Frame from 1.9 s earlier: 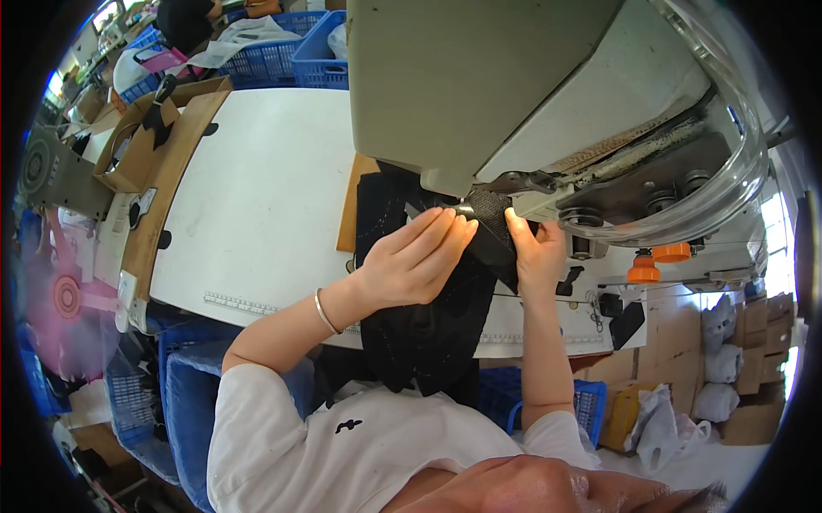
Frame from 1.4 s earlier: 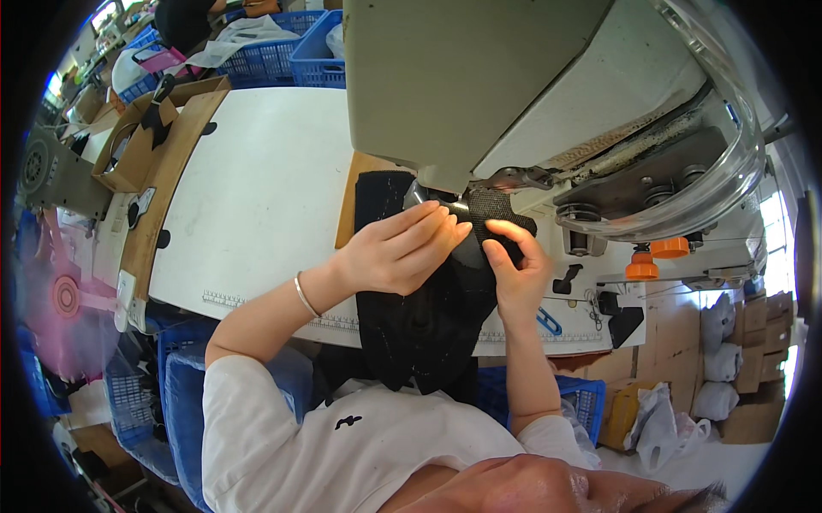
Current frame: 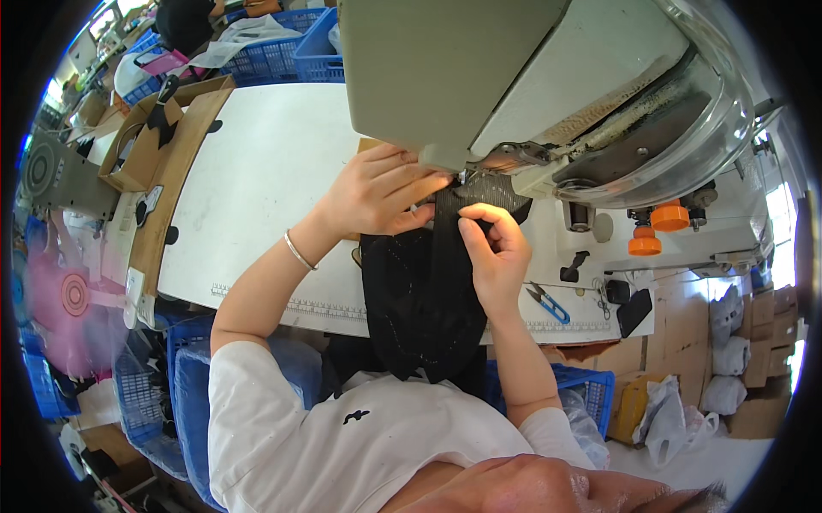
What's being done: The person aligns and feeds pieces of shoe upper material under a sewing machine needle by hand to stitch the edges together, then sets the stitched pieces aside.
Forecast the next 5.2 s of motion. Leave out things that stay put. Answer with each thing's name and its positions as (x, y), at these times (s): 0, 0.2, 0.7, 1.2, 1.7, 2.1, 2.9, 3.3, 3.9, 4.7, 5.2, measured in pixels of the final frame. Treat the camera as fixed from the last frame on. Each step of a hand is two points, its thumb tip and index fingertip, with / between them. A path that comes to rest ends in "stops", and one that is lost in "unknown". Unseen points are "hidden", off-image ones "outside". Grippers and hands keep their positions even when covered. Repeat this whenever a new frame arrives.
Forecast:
black shoe upper piece: (450, 237) (454, 224) (464, 210) (254, 203) (269, 215) stops
black shoe upper piece: (411, 308) (411, 308) (411, 308) (411, 308) (411, 308) (456, 276) (479, 263) (451, 260) (456, 258) (475, 252) (480, 247)
left hand: (424, 203)/(440, 180) (422, 184)/(430, 169) (430, 134)/(433, 133) (209, 171)/(211, 157) (379, 260)/(355, 216) (440, 248)/(420, 188) (434, 224)/(451, 204) (433, 221)/(453, 205) (440, 227)/(455, 213) (435, 240)/(448, 234) (434, 224)/(454, 215)
right hand: (462, 220)/(463, 211) (462, 221)/(463, 211) (482, 221)/(479, 210) (467, 290)/(465, 284) (459, 285)/(458, 276) (480, 228)/(491, 188) (496, 206)/(500, 202) (506, 203)/(512, 179) (511, 208)/(515, 186) (494, 209)/(502, 207) (497, 191)/(499, 212)

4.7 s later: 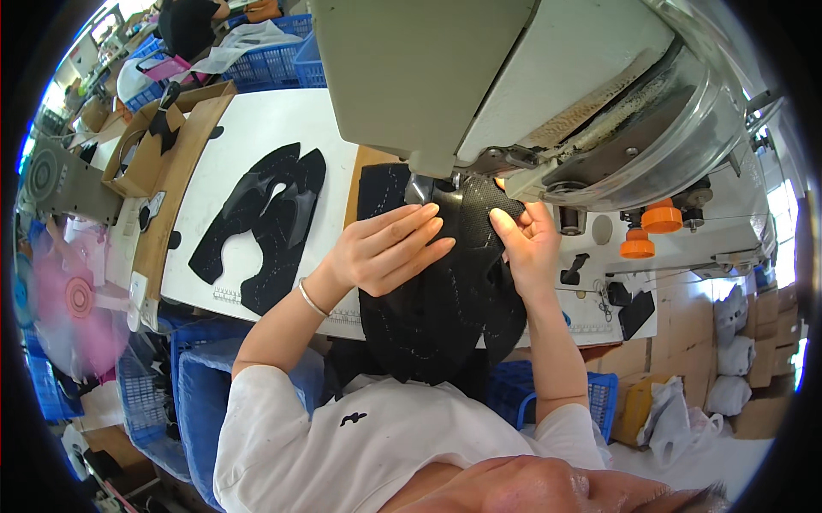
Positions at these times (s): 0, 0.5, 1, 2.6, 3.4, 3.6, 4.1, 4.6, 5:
black shoe upper piece: (469, 256) (473, 252) (485, 250) (464, 215) (450, 229) (454, 228) (449, 214) stops
left hand: (432, 244)/(445, 239) (432, 228)/(451, 219) (469, 272)/(479, 231) (422, 226)/(446, 198) (426, 220)/(434, 186) (422, 262)/(437, 233) (430, 230)/(447, 207) (439, 232)/(456, 209) (453, 243)/(474, 223)
right hand: (491, 213)/(500, 210) (495, 194)/(497, 216) (508, 189)/(499, 207) (494, 224)/(497, 220) (490, 213)/(501, 193) (488, 218)/(495, 191) (495, 189)/(496, 188) (511, 189)/(513, 186) (507, 188)/(509, 182)

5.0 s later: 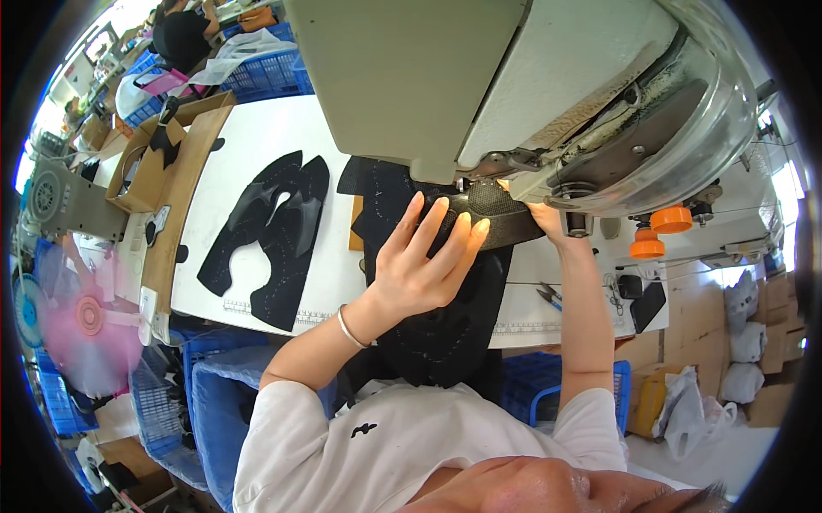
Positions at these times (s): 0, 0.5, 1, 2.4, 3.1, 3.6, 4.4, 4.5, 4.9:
black shoe upper piece: (452, 215) (454, 210) (457, 211) (466, 257) (456, 252) (455, 231) (226, 172) (246, 216) (282, 232)
left hand: (459, 246)/(480, 225) (464, 237)/(480, 219) (459, 231)/(483, 215) (433, 235)/(446, 224) (424, 210)/(440, 197) (416, 157)/(418, 163) (138, 190)/(146, 161) (181, 178)/(189, 163) (292, 231)/(264, 190)
right hand: (512, 186)/(514, 180) (518, 186)/(522, 169) (520, 188)/(520, 174) (470, 279)/(468, 269) (471, 246)/(465, 237) (472, 214)/(466, 202) (498, 271)/(493, 262) (488, 280)/(486, 268) (464, 304)/(478, 275)

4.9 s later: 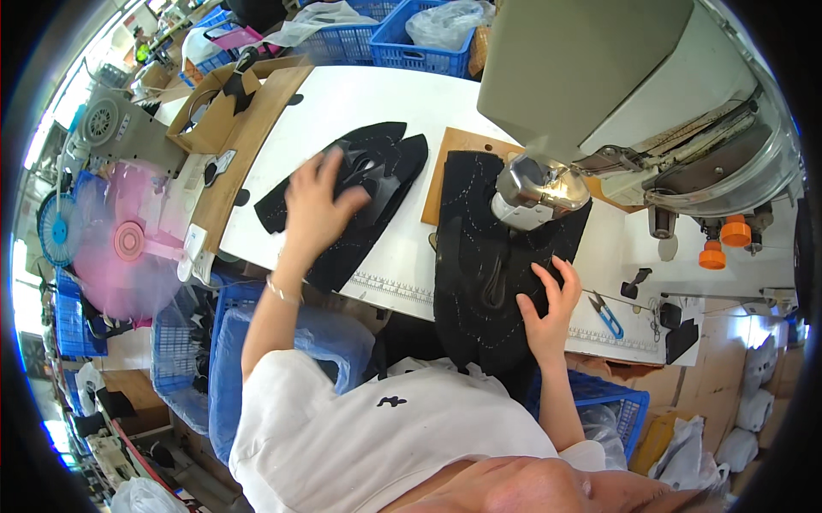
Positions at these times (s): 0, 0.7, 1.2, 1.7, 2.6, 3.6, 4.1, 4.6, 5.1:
black shoe upper piece: (497, 256) (495, 264) (536, 261) (538, 261) (540, 261) (554, 252) (560, 246) (559, 239) (554, 225)
left hand: (358, 195)/(336, 151) (461, 245)/(449, 206) (479, 215)/(487, 178) (510, 214)/(529, 198) (506, 236)/(522, 229) (508, 211)/(530, 197) (550, 266)/(556, 220) (539, 249)/(557, 206) (521, 223)/(540, 196)
right hand: (520, 295)/(537, 269) (520, 282)/(532, 258) (566, 226)/(570, 195) (567, 217)/(568, 194) (571, 214)/(571, 192) (582, 187)/(578, 194) (593, 180)/(584, 176) (593, 187)/(599, 171) (595, 196)/(596, 195)

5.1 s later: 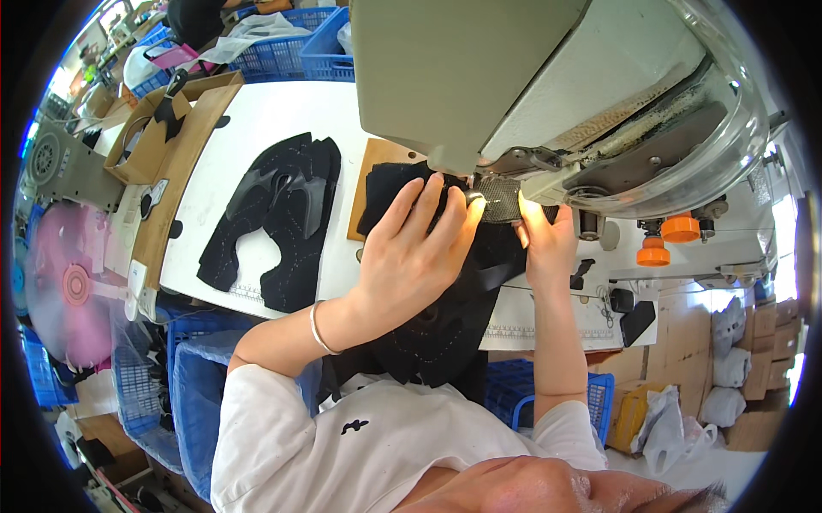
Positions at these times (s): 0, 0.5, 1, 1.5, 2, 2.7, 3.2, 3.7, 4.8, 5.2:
black shoe upper piece: (485, 231) (470, 216) (459, 228) (469, 220) (464, 214) (463, 212) (460, 207) (483, 233) (470, 258) (463, 252)
left hand: (449, 233)/(466, 204) (435, 210)/(452, 192) (437, 224)/(447, 180) (449, 239)/(471, 213) (456, 231)/(472, 207) (465, 241)/(485, 223) (465, 229)/(488, 211) (455, 233)/(472, 216) (435, 236)/(455, 222) (434, 217)/(454, 203)
right hand: (529, 197)/(530, 196) (501, 221)/(507, 218) (492, 218)/(511, 195) (503, 191)/(504, 185) (512, 183)/(517, 179) (521, 192)/(521, 185) (521, 188)/(519, 183) (517, 224)/(517, 208) (468, 269)/(470, 257) (467, 250)/(465, 237)

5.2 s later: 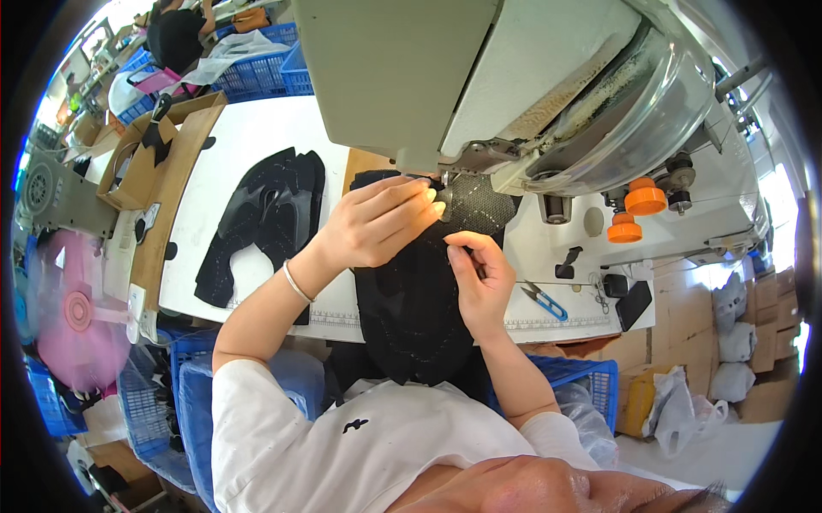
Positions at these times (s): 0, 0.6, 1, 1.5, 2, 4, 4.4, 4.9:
black shoe upper piece: (443, 250) (439, 233) (447, 227) (240, 225) (267, 224) stops
black shoe upper piece: (398, 314) (398, 314) (398, 314) (398, 314) (398, 314) (468, 272) (460, 260) (467, 254)
left hand: (415, 219)/(432, 204) (403, 169)/(410, 166) (415, 135)/(418, 129) (184, 172)/(194, 157) (386, 279)/(373, 241) (421, 260)/(436, 253) (418, 247)/(433, 239) (410, 227)/(435, 209)
right hand: (450, 248)/(447, 237) (453, 213)/(450, 203) (463, 215)/(455, 205) (478, 279)/(471, 270) (463, 279)/(460, 272) (479, 222)/(489, 214) (481, 207)/(488, 206) (490, 187)/(488, 191)

